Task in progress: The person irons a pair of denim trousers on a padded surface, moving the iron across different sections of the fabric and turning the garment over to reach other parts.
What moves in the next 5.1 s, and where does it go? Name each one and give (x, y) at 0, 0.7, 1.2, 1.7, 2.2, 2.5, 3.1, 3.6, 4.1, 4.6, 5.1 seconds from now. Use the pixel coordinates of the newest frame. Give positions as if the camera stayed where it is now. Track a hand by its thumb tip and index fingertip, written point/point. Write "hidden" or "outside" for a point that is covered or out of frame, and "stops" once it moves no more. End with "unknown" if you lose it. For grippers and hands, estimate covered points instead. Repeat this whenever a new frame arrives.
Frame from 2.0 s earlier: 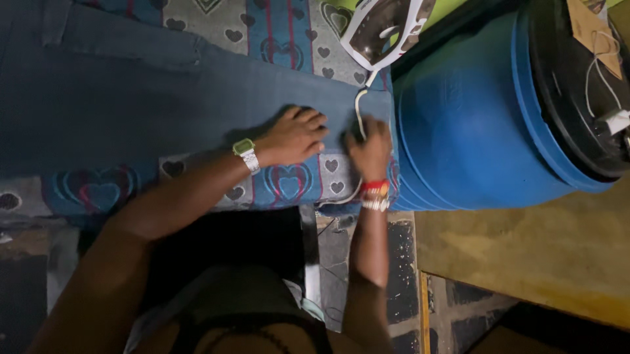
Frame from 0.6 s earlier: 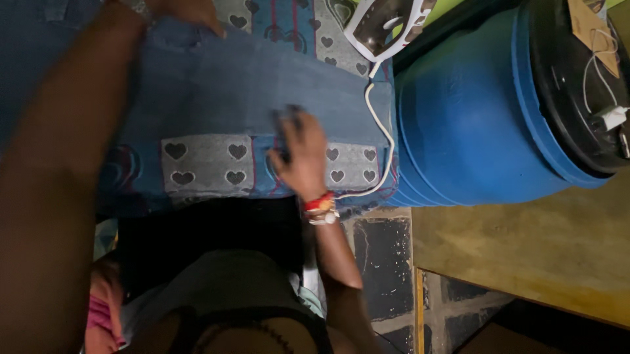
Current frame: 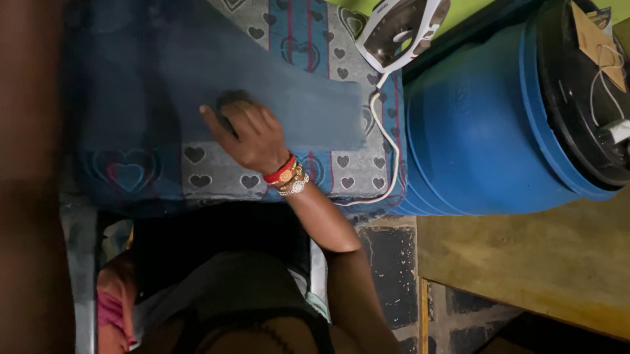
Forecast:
blue denim trousers: (162, 74) (13, 119) (217, 61) (210, 70) (208, 75) (199, 68) (211, 70) (205, 52) stops
white and brown steam iron: (402, 31) (402, 31) (402, 31) (402, 31) (402, 31) (402, 31) (402, 31) (402, 31) (404, 20) (443, 66) (287, 84)
left hand: (198, 54)/(182, 48) (244, 38)/(229, 35) (304, 40)/(291, 39) (349, 65)/(336, 66) (318, 77)/(316, 50) (310, 87)/(310, 55) (325, 90)/(326, 59) (337, 153)/(348, 127) (339, 150)/(351, 126) (347, 139)/(362, 122) (233, 87)/(236, 82)

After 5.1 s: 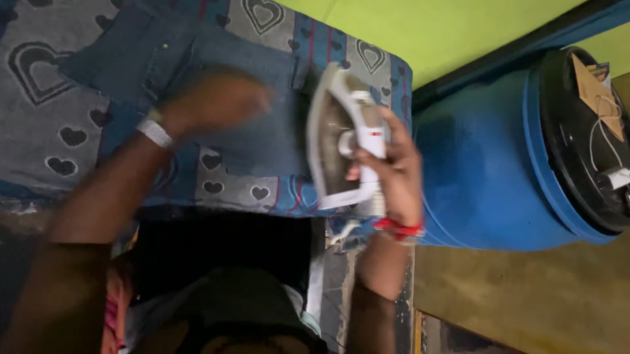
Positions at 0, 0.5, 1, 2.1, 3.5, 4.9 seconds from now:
white and brown steam iron: (345, 138) (242, 103) (225, 91) (208, 103) (203, 108) (211, 115)
left hand: (258, 110)/(261, 106) (188, 67)/(175, 27) (177, 51)/(171, 27) (173, 47)/(171, 33) (167, 40)/(167, 28) (166, 38)/(164, 33)
right hand: (359, 152)/(370, 120) (254, 121)/(263, 76) (239, 91)/(247, 51) (219, 88)/(226, 52) (225, 107)/(221, 69) (242, 121)/(222, 81)

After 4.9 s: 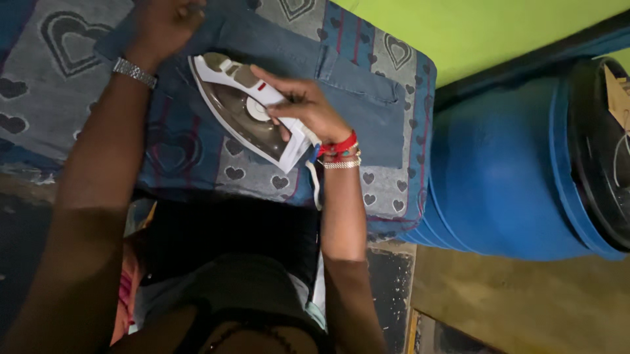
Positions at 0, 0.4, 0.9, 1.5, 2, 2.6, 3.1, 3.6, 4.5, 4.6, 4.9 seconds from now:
white and brown steam iron: (254, 110) (246, 115) (240, 76) (266, 93) (278, 81) (286, 83) (290, 79) (332, 147) (333, 170) (337, 167) (327, 128)
left hand: (197, 19)/(195, 13) (197, 19)/(198, 8) (196, 18)/(198, 9) (219, 49)/(222, 28) (229, 62)/(234, 32) (236, 68)/(232, 30) (250, 82)/(253, 54) (254, 84)/(255, 58) (254, 84)/(255, 66) (256, 86)/(255, 66) (258, 87)/(255, 65)
right hand: (273, 114)/(257, 72) (260, 114)/(255, 70) (241, 58)/(252, 19) (273, 76)/(283, 40) (286, 60)/(296, 29) (296, 59)/(304, 37) (302, 53)/(323, 28) (348, 143)/(351, 110) (349, 174)/(348, 139) (352, 168)/(353, 136) (346, 129)/(350, 100)

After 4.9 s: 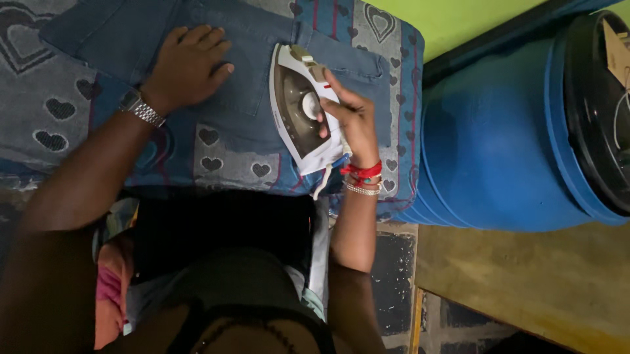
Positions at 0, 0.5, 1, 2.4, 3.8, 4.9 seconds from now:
white and brown steam iron: (305, 108) (329, 123) (348, 142) (375, 135) (400, 123) (362, 148)
left hand: (229, 70)/(224, 46) (293, 93)/(293, 70) (302, 147)/(308, 114) (319, 167)/(331, 132) (319, 172)/(331, 145) (284, 131)/(286, 118)
right hand: (324, 107)/(327, 76) (345, 119)/(351, 91) (365, 135)/(372, 107) (396, 131)/(403, 106) (425, 118)/(430, 97) (387, 148)/(377, 120)

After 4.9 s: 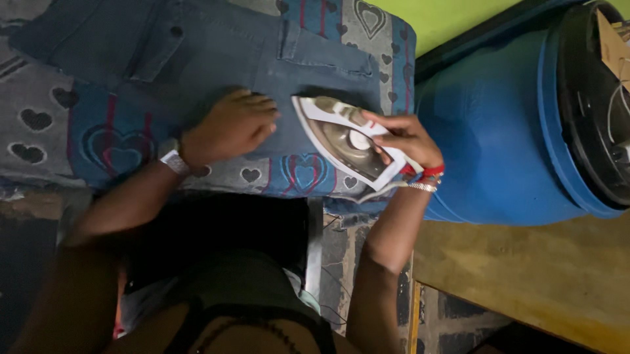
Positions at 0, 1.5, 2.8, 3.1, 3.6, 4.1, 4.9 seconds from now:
white and brown steam iron: (350, 142) (225, 64) (134, 50) (146, 81) (147, 80) (134, 76) (102, 56)
left hand: (271, 126)/(274, 113) (106, 22)/outside (78, 59)/(70, 31) (75, 49)/(63, 27) (43, 21)/(36, 8) (1, 9)/(11, 5) outside
right hand: (376, 140)/(365, 113) (237, 60)/(239, 9) (138, 32)/outside (152, 65)/(139, 19) (149, 59)/(135, 10) (142, 56)/(119, 15) (89, 30)/outside

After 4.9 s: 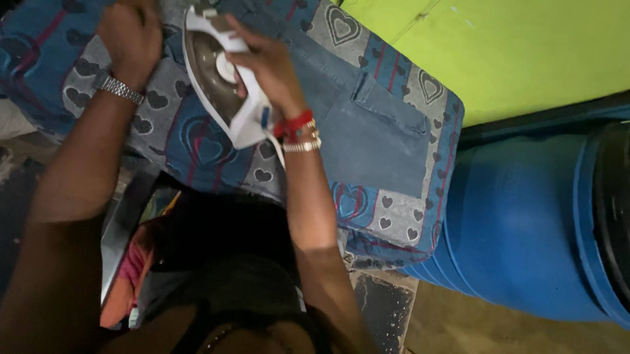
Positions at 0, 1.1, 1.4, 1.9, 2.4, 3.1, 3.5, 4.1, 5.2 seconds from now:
white and brown steam iron: (226, 77) (217, 73) (227, 95) (221, 85) (222, 72) (217, 97) (217, 73) (222, 76) (234, 71)
left hand: (145, 5)/(145, 20) outside/(137, 15) outside/(139, 19) outside/(142, 17) outside/(147, 12) outside outside/(161, 2) outside/(162, 5) (171, 21)/(165, 3)
right hand: (228, 56)/(225, 16) (217, 51)/(213, 11) (229, 79)/(223, 39) (222, 69)/(217, 26) (220, 53)/(216, 22) (215, 82)/(212, 43) (217, 52)/(216, 18) (222, 58)/(222, 21) (235, 47)/(236, 18)

